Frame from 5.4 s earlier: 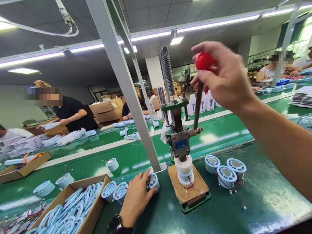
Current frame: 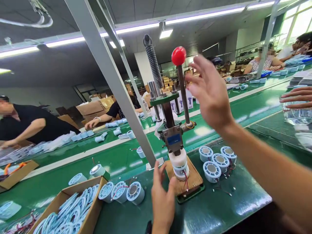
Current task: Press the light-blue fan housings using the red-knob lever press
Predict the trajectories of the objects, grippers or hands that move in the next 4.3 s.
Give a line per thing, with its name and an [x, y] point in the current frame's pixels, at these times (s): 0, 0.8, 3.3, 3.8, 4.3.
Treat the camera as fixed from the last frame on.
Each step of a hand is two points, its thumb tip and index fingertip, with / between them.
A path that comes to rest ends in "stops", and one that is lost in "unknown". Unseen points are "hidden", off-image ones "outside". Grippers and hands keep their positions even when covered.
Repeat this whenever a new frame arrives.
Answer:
light-blue fan housing: [181, 171] [218, 182] [220, 170] stops
light-blue fan housing: [141, 151] [137, 145] hidden hidden [168, 175]
left hand: [168, 173]/[155, 160] [142, 147]/[139, 146] unknown
right hand: [201, 92]/[199, 64] [216, 191]/[208, 179] unknown

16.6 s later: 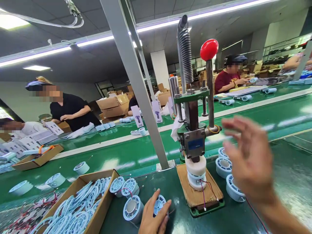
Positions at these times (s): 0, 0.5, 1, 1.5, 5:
light-blue fan housing: [197, 179] [216, 180] [242, 175] [225, 171] hidden
light-blue fan housing: [159, 206] [158, 207] [161, 208] [158, 215] [159, 185]
light-blue fan housing: [133, 209] [133, 209] [133, 209] [133, 209] [197, 176]
left hand: [164, 216]/[169, 202] [158, 216]/[171, 209] [171, 225]/[176, 218] [99, 215]/[111, 201] [206, 177]/[199, 160]
right hand: [216, 138]/[225, 113] [210, 184]/[211, 166] [244, 182]/[235, 165] [166, 218]/[155, 211] [215, 24]/[197, 47]

